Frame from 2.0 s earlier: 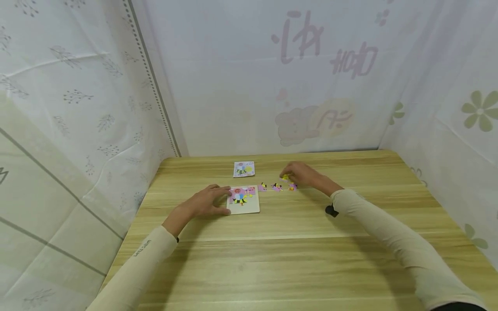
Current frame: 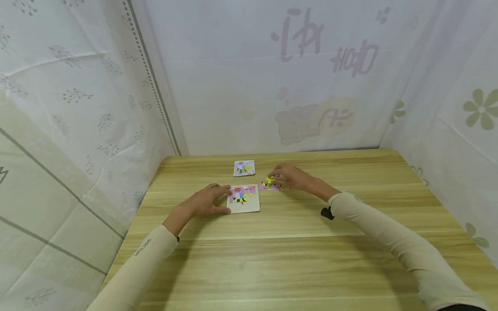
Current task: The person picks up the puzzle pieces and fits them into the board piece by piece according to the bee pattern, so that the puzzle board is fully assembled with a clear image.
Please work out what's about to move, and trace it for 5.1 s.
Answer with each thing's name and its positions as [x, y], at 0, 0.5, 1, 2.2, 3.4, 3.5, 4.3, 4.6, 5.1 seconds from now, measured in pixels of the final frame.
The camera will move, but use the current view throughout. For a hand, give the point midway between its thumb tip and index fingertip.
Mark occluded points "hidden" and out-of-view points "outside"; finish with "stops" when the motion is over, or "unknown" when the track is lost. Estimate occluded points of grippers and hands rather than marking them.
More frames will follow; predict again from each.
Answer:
yellow bee-face puzzle piece: [269, 181] [260, 186] [253, 193] [248, 197] stops
pink bee-tail puzzle piece: [263, 186] hidden hidden hidden [262, 187] [262, 187] [254, 190] [247, 192] [237, 200]
right hand: [266, 181] [257, 188] [250, 194] [245, 200] [257, 187] [258, 187] [252, 191] [244, 195] [234, 203]

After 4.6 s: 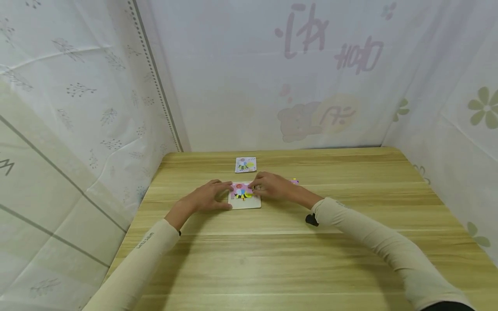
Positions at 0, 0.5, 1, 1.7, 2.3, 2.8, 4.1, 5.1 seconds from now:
pink bee-tail puzzle piece: [249, 189] [239, 197] [235, 201] stops
pink black-striped puzzle piece: hidden [278, 183] [278, 183] [278, 183] [278, 183] [278, 183] [264, 188] [242, 201]
right hand: [246, 192] [235, 200] [231, 205] [229, 206] [246, 195] [267, 184] [258, 190] [237, 203]

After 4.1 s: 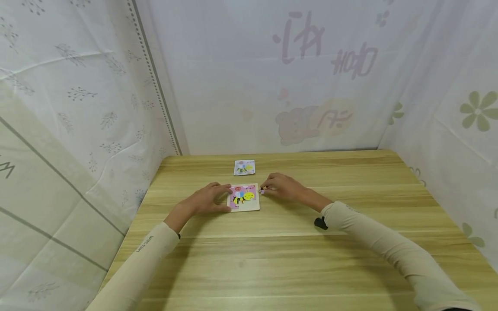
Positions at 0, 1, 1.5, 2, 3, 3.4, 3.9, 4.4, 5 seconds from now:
pink black-striped puzzle piece: [263, 190] [241, 203] stops
right hand: [257, 192] [236, 205] [235, 207] [235, 206] [236, 207] [239, 206] [255, 197] [274, 189] [286, 187]

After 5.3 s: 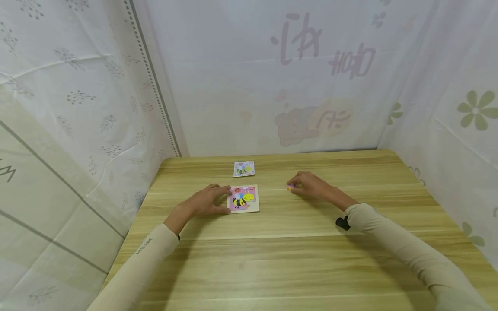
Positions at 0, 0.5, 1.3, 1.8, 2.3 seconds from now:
pink and orange puzzle piece: [291, 186] [281, 190] [260, 197] [252, 203] [251, 204]
right hand: [285, 188] [274, 192] [255, 199] [248, 205] [245, 208]

